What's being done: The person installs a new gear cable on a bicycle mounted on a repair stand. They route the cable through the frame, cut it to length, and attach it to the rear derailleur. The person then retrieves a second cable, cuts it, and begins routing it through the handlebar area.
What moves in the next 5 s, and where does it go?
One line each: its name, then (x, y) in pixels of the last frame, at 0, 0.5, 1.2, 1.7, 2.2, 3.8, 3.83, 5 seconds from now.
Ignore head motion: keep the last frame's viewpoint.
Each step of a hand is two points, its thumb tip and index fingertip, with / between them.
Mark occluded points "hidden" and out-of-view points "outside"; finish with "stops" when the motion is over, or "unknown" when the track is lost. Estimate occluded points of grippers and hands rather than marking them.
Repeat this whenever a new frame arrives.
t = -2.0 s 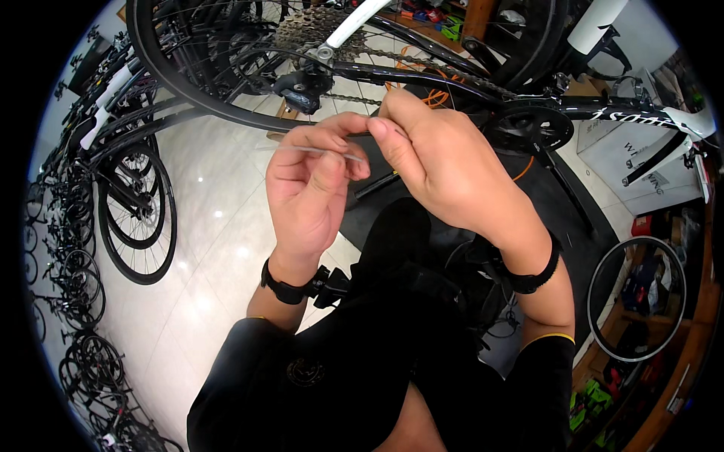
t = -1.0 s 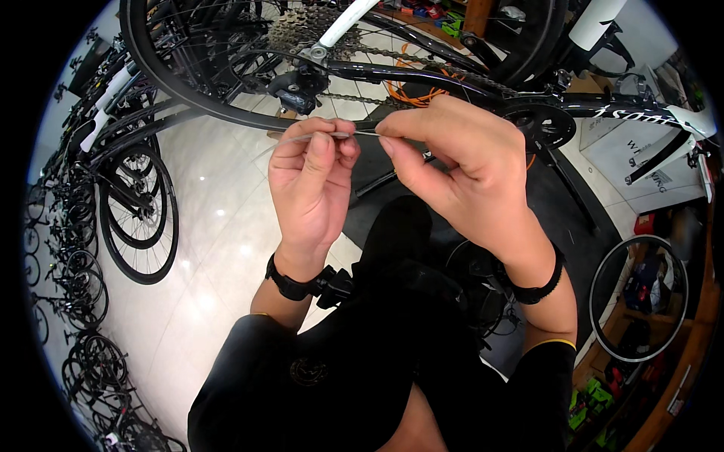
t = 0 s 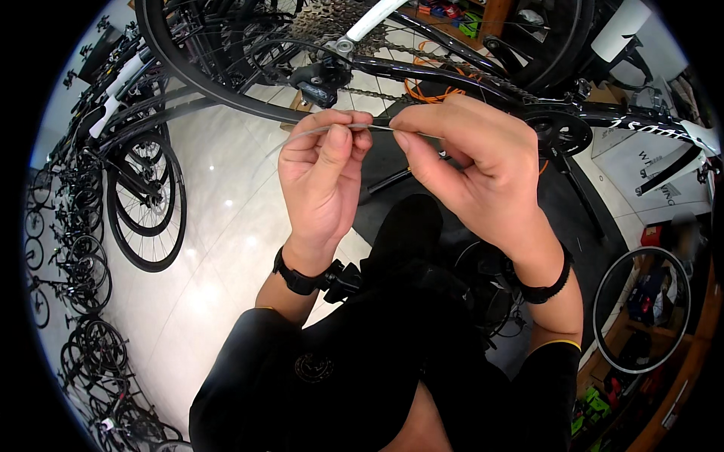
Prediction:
thin silver gear cable: (373, 127) (378, 128) (389, 140) (388, 145) (382, 138) (576, 98) (579, 96) (555, 74)
left hand: (334, 135)/(345, 115) (332, 137)/(345, 117) (357, 149)/(360, 124) (380, 153)/(380, 135) (372, 151)/(368, 131) (551, 92)/(562, 85) (555, 94)/(567, 85) (552, 76)/(548, 68)
right hand: (412, 139)/(412, 130) (413, 143)/(414, 132) (423, 152)/(422, 141) (411, 165)/(421, 139) (440, 131)/(441, 112) unknown

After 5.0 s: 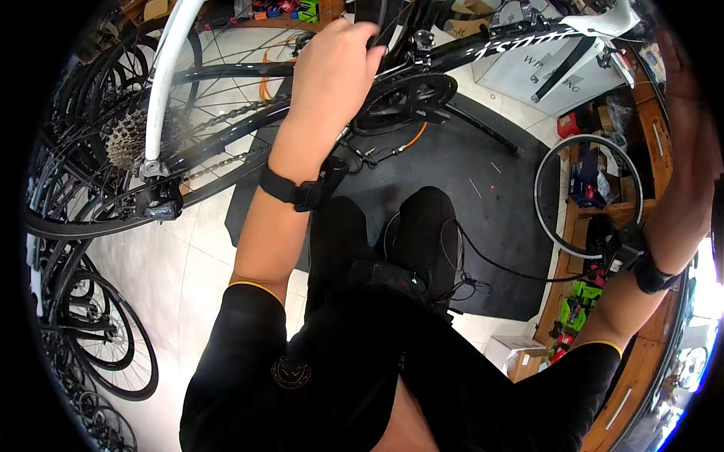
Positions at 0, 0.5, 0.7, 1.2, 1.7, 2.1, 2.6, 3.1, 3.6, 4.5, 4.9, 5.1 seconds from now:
thin silver gear cable: (382, 41) (374, 38) (365, 37) (327, 35) (194, 71) (106, 164) (150, 61) (174, 40) (378, 159) (410, 49) (428, 30) (414, 33)
left hand: (380, 46)/(372, 38) (372, 57)/(365, 51) (381, 56)/(371, 50) (280, 4)/outside outside outside (247, 4)/outside (261, 7)/outside (371, 50)/(370, 15) (391, 171)/(393, 164) (400, 160)/(404, 154) (386, 152)/(387, 146)

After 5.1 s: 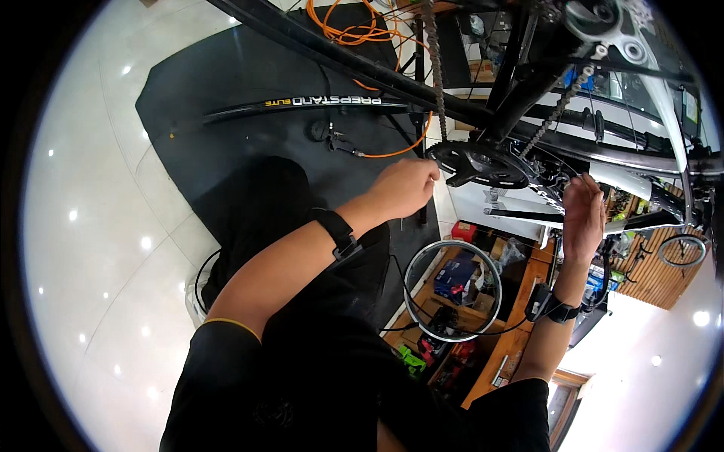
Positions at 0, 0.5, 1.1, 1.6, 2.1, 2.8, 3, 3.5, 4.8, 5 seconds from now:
thin silver gear cable: (566, 172) (575, 175) (561, 176) (575, 187) (587, 194) (617, 200) (622, 210) (598, 198) (587, 176) (589, 174)
left hand: (432, 182)/(433, 176) (422, 169)/(421, 161) (434, 185)/(430, 180) (430, 197)/(428, 191) (433, 191)/(434, 188) (515, 199)/(535, 183) (520, 188)/(541, 160) (526, 185)/(538, 153) (547, 161)/(545, 153) (546, 159)/(543, 153)
right hand: (602, 193)/(586, 174) (614, 189)/(600, 180) (591, 182)/(579, 177) (614, 188)/(602, 187) (606, 195)/(595, 192) (617, 189)/(607, 187) (626, 198)/(614, 199) (615, 204)/(603, 201) (628, 198)/(619, 194) (629, 197)/(620, 194)

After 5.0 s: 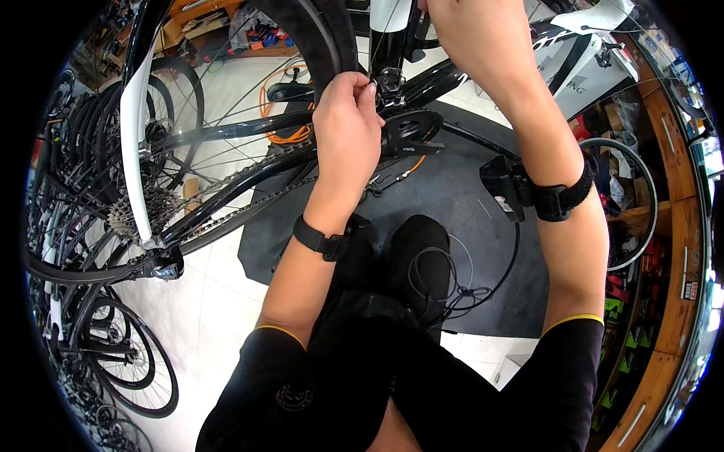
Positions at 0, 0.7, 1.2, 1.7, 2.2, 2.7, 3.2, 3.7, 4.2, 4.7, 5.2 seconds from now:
thin silver gear cable: (388, 34) (394, 42) (392, 40) (390, 45) (394, 46) (385, 42) (393, 44) (454, 139) (392, 154) (385, 168) (390, 214)
left hand: (372, 87)/(368, 85) (375, 92)/(367, 77) (376, 96)/(369, 82) (373, 96)/(369, 80) (375, 95)/(368, 77) (376, 93)/(367, 77) (376, 97)/(371, 78) (381, 96)/(373, 92) (390, 139)/(394, 128) (377, 187)/(382, 173) (384, 258)/(387, 242)
right hand: outside outside outside outside outside outside outside (478, 145)/(470, 151) (440, 224)/(430, 238) (478, 264)/(473, 270) (386, 223)/(385, 206)

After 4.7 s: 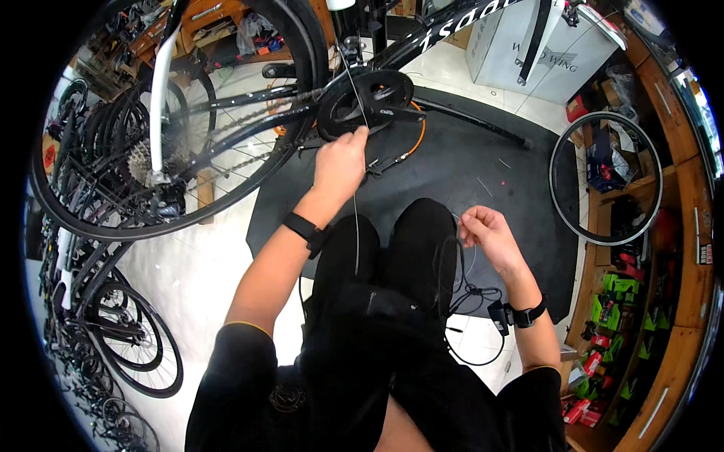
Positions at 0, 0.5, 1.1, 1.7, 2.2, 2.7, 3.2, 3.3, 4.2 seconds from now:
thin silver gear cable: (364, 127) (365, 158) (369, 159) (403, 135) hidden hidden hidden hidden (375, 214)
left hand: (359, 144)/(363, 132) (360, 200)/(365, 187) (367, 243)/(365, 244) (365, 212)/(358, 209) (398, 209)/(388, 212) (390, 204)/(375, 198) (456, 251)/(443, 259) (467, 252)/(454, 257) (389, 330)/(375, 333)
right hand: (463, 216)/(460, 223) (360, 165)/(363, 156) (647, 368)/(636, 369) (663, 402)/(656, 408) unknown

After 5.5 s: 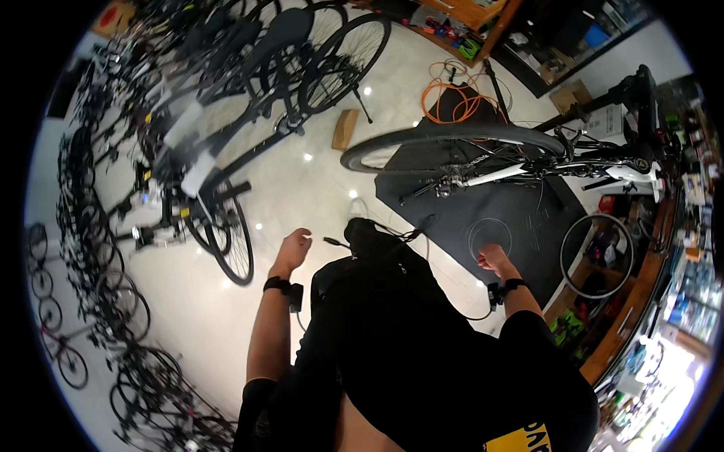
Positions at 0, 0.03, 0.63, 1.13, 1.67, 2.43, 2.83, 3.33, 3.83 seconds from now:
left hand: (309, 241)/(308, 235) (312, 230)/(310, 223) (327, 139)/(327, 139) (328, 99)/(327, 99) (360, 142)/(372, 134) (398, 66)/(406, 67) (427, 4)/(427, 6) outside outside
right hand: (480, 250)/(480, 256) (473, 248)/(473, 253) (437, 268)/(438, 269) (389, 242)/(395, 247) (354, 198)/(368, 202) (350, 272)/(350, 273) (321, 320)/(320, 323) (283, 282)/(273, 298) (314, 220)/(298, 238)

